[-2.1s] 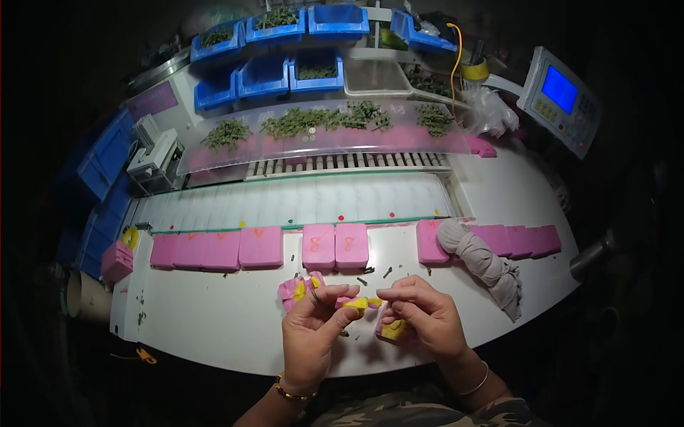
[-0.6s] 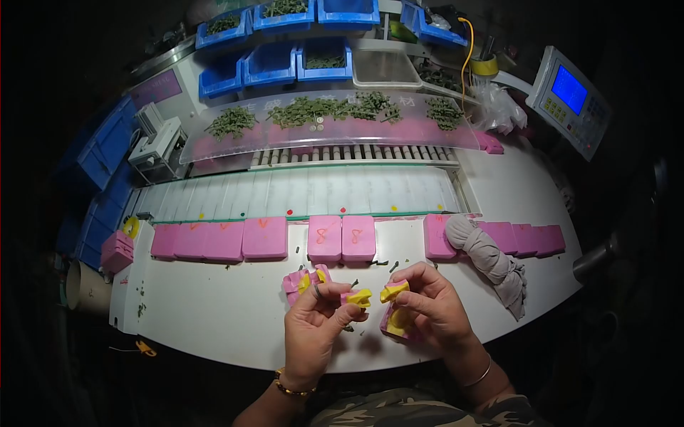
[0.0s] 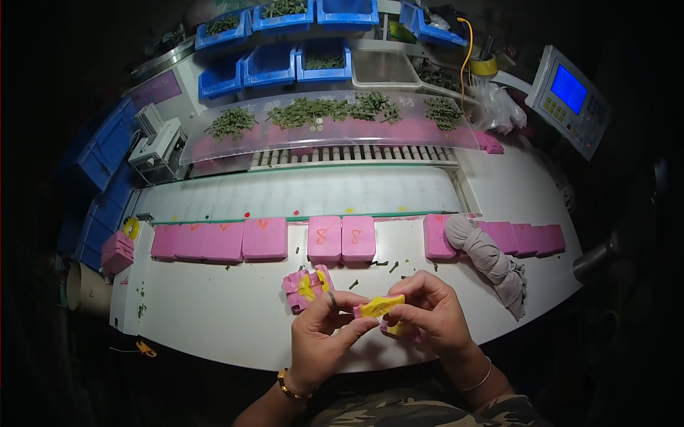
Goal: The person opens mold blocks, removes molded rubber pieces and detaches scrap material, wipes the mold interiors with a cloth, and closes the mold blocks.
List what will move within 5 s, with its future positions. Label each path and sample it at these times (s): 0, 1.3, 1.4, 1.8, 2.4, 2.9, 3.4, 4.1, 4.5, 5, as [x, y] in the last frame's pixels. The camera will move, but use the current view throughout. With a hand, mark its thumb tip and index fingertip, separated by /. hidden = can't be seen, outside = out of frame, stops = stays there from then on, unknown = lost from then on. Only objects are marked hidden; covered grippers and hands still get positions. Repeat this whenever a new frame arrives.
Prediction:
pink mold half with round yellow cavity: [395, 327] [395, 327] [395, 327] [395, 327] [395, 327] [395, 327] [395, 327] [409, 309] [392, 306] [392, 305]
small yellow and pink mold insert: [371, 310] [457, 229] [457, 232] [471, 242] [466, 236] [454, 234] [455, 249] [407, 258] stops
small yellow and pink mold insert: [391, 303] [462, 220] [461, 221] [474, 235] [466, 230] [457, 224] [458, 239] [406, 249] stops
gray rubber band: [331, 299] [347, 300] [344, 299] [325, 300] [333, 305] [335, 310] [360, 320] [393, 304] [381, 307] [378, 304]
left hand: [370, 321]/[362, 300] [381, 317]/[372, 289] [379, 319]/[369, 290] [363, 321]/[348, 292] [372, 329]/[357, 299] [371, 331]/[360, 302] [399, 347]/[389, 315] [425, 331]/[414, 324] [406, 329]/[401, 320] [401, 325]/[397, 321]
right hand: [393, 309]/[396, 296] [457, 240]/[464, 217] [455, 244]/[459, 223] [470, 253]/[477, 226] [462, 250]/[466, 224] [455, 246]/[454, 221] [455, 260]/[462, 231] [408, 272]/[410, 243] [443, 258]/[456, 221] [476, 261]/[472, 223]

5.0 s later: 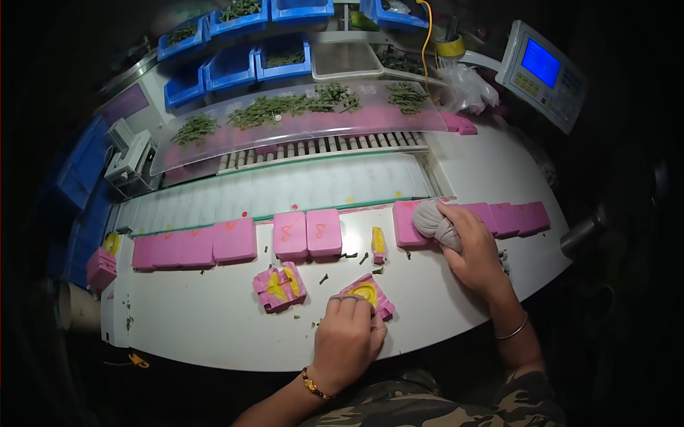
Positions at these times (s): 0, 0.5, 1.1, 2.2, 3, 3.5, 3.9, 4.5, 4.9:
pink mold half with split yellow cavity: [279, 286] [279, 286] [279, 286] [280, 290] [287, 303] [288, 294] [303, 291] [319, 294] [332, 291]
pink mold half with round yellow cavity: [368, 297] [371, 294] [370, 292] [336, 315] stops
small yellow and pink mold insert: [378, 250] [378, 250] [378, 250] [378, 250] [378, 250] [378, 250] [377, 248] [356, 259] [325, 313]
small yellow and pink mold insert: [377, 236] [377, 236] [377, 236] [377, 236] [377, 236] [377, 236] [376, 237] [372, 253] [341, 308]
gray cloth bundle: [454, 237] [444, 257] hidden [365, 285] [341, 289] [457, 230] [462, 242] stops
gray rubber band: [348, 298] [350, 302] [355, 316] [237, 284] [247, 292] [243, 284] [259, 286] [285, 294] [296, 293]
left hand: [374, 318]/[369, 314] [376, 325]/[371, 313] [374, 332]/[379, 321] [285, 312]/[253, 270] [291, 323]/[265, 283] [277, 315]/[258, 264] [292, 316]/[276, 264] [301, 303]/[309, 276] [310, 301]/[320, 280]
right hand: [450, 247]/[441, 207] [449, 277]/[443, 230] unknown

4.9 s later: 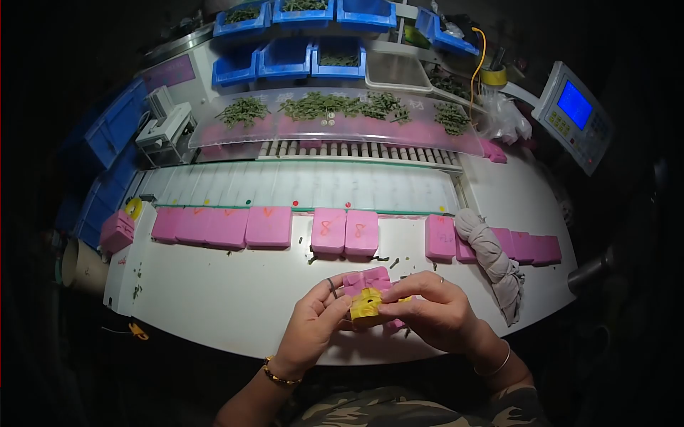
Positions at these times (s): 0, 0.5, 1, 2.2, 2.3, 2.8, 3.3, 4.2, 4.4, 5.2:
pink mold half with split yellow cavity: [366, 289] [370, 295] [384, 303] [393, 293] [390, 293] [378, 287] [380, 293] [311, 291] [311, 291] [380, 310]
pink mold half with round yellow cavity: [398, 318] [398, 318] hidden hidden hidden hidden hidden [391, 299] [383, 301] [408, 294]
small yellow and pink mold insert: [361, 309] [361, 311] [377, 326] [380, 313] [377, 311] [366, 300] [366, 309] [317, 310] [316, 308] hidden
small yellow and pink mold insert: [375, 305] [378, 311] [394, 324] [397, 314] [397, 311] [384, 302] [385, 313] [330, 302] [329, 301] hidden
gray rubber band: [331, 286] [343, 289] hidden hidden hidden hidden hidden hidden hidden [343, 295]
left hand: [347, 296]/[355, 277] [368, 309]/[373, 289] [385, 332]/[382, 295] [396, 321]/[393, 289] [395, 318]/[391, 290] [369, 303]/[381, 287] [376, 309]/[378, 285] [315, 293]/[330, 276] [308, 293]/[330, 276] [389, 334]/[365, 265]
right hand: [396, 320]/[384, 309] [397, 331]/[384, 320] [398, 330]/[397, 299] [404, 315]/[392, 285] [402, 310]/[390, 284] [405, 302]/[390, 284] [397, 316]/[393, 294] [379, 321]/[405, 281] [384, 319]/[396, 282] [387, 332]/[395, 261]

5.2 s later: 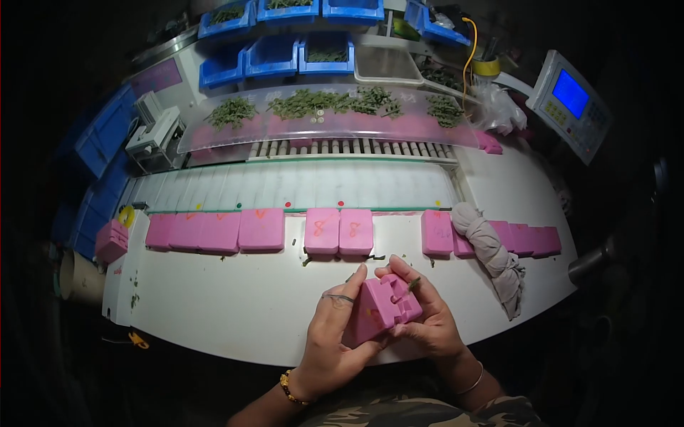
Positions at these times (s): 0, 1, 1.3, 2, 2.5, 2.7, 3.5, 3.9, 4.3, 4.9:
pink mold half with split yellow cavity: [376, 312] [393, 295] [378, 310] [403, 283] [375, 331] [395, 316] [354, 280] [223, 172] [199, 168] [182, 155]
pink mold half with round yellow cavity: [402, 301] [413, 305] [399, 319] [427, 282] [406, 323] [429, 307] [390, 288] [239, 178] [211, 170] [185, 165]
pink mold block marked 8: [356, 232] [356, 232] [356, 232] [356, 232] [356, 232] [356, 232] [356, 232] [356, 232] [356, 232] [369, 240]
gray rubber band: [338, 298] [344, 299] [322, 278] [320, 277] [376, 306] [405, 308] [377, 273] hidden hidden hidden
left hand: [387, 336]/[359, 267] [389, 335]/[366, 278] [369, 305]/[357, 264] [324, 293]/[346, 257] [380, 341]/[393, 272] [385, 334]/[396, 297] [381, 309]/[357, 295] [241, 189]/[221, 182] [212, 178]/[200, 173] [346, 262]/[327, 207]
right hand: [385, 335]/[390, 261] [382, 322]/[395, 269] [377, 329]/[383, 288] [402, 301]/[412, 263] [399, 330]/[392, 298] [405, 328]/[405, 283] [372, 298]/[389, 263] [395, 274]/[401, 234] [393, 254]/[405, 209] [381, 263]/[372, 215]

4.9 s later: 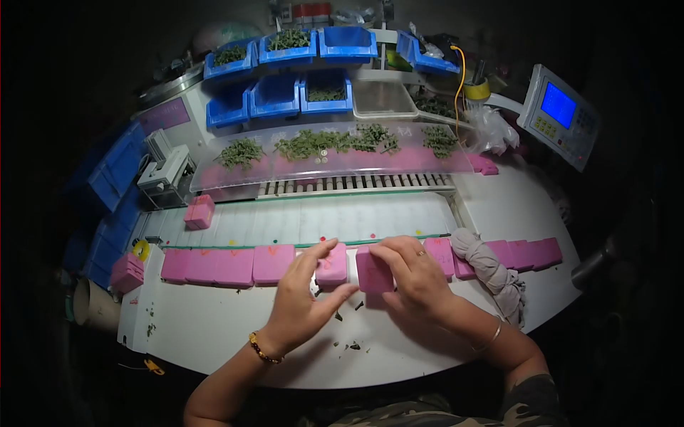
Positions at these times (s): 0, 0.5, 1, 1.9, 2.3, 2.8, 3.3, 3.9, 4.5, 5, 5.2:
gray cloth bundle: [491, 272] [491, 272] [491, 272] [491, 272] [491, 272] [491, 272] [480, 256] [443, 294] [468, 288] [491, 270] [491, 270]
pink mold block marked 8: [374, 270] [396, 326] [393, 322] [393, 322] [385, 314] [395, 319] [396, 318] [400, 321] [396, 323] [404, 334] [405, 336]
dark green molded ring: hidden hidden hidden [392, 321] [391, 324] [414, 266] [414, 270] [414, 270] [414, 270] [409, 275] [411, 277]
pink and amber mold core: hidden hidden hidden [390, 329] [387, 332] [413, 269] [409, 273] [409, 273] [409, 273] [405, 279] [402, 279]
left hand: [354, 291]/[335, 244] [391, 344]/[393, 312] [379, 337]/[387, 313] [402, 353]/[393, 298] [396, 349]/[389, 298] [405, 354]/[393, 291] [403, 356]/[394, 291] [403, 354]/[394, 286] [401, 356]/[396, 304] [393, 370]/[400, 359] [387, 325]/[386, 302]
right hand: [386, 290]/[376, 248] [413, 339]/[404, 322] [406, 335]/[396, 325] [413, 372]/[412, 359] [378, 338]/[397, 285] [412, 283]/[412, 248] [460, 261]/[471, 222] [411, 325]/[389, 312] [455, 308]/[437, 288] [415, 286]/[404, 270] [410, 288]/[408, 268]

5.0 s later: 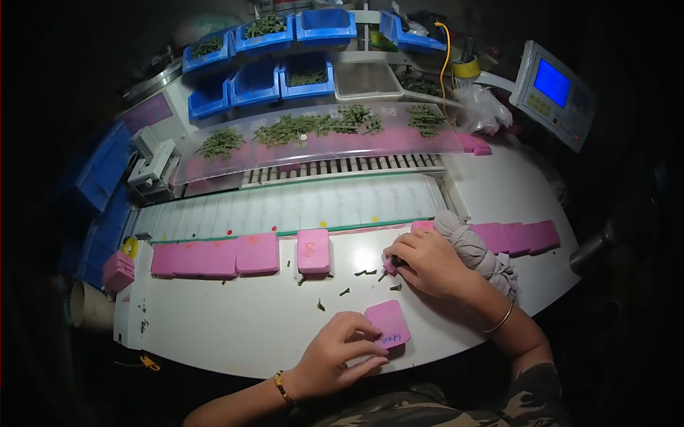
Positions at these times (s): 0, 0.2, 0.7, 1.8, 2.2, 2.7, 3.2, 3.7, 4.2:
dark green molded ring: [394, 260] [394, 264] [378, 282] [374, 290] [377, 281] [399, 265] [367, 305] [333, 288] [379, 280]
pink and amber mold core: [390, 265] [385, 266] [375, 283] [372, 295] [373, 293] [352, 314] [353, 319] [318, 301] [352, 291]
left hand: [378, 361]/[385, 351] [370, 314]/[368, 290] [360, 295]/[356, 275] [365, 300]/[357, 294] [359, 289]/[351, 289] [329, 278]/[355, 286] [372, 323]/[381, 318] [344, 304]/[344, 299] [377, 294]/[371, 292]
right hand: [402, 272]/[389, 255] [394, 274]/[391, 254] [392, 290]/[381, 280] [386, 295]/[381, 284] [387, 281]/[390, 278] [408, 272]/[417, 261] [383, 329]/[386, 323] [391, 290]/[389, 273] [387, 279]/[387, 283]

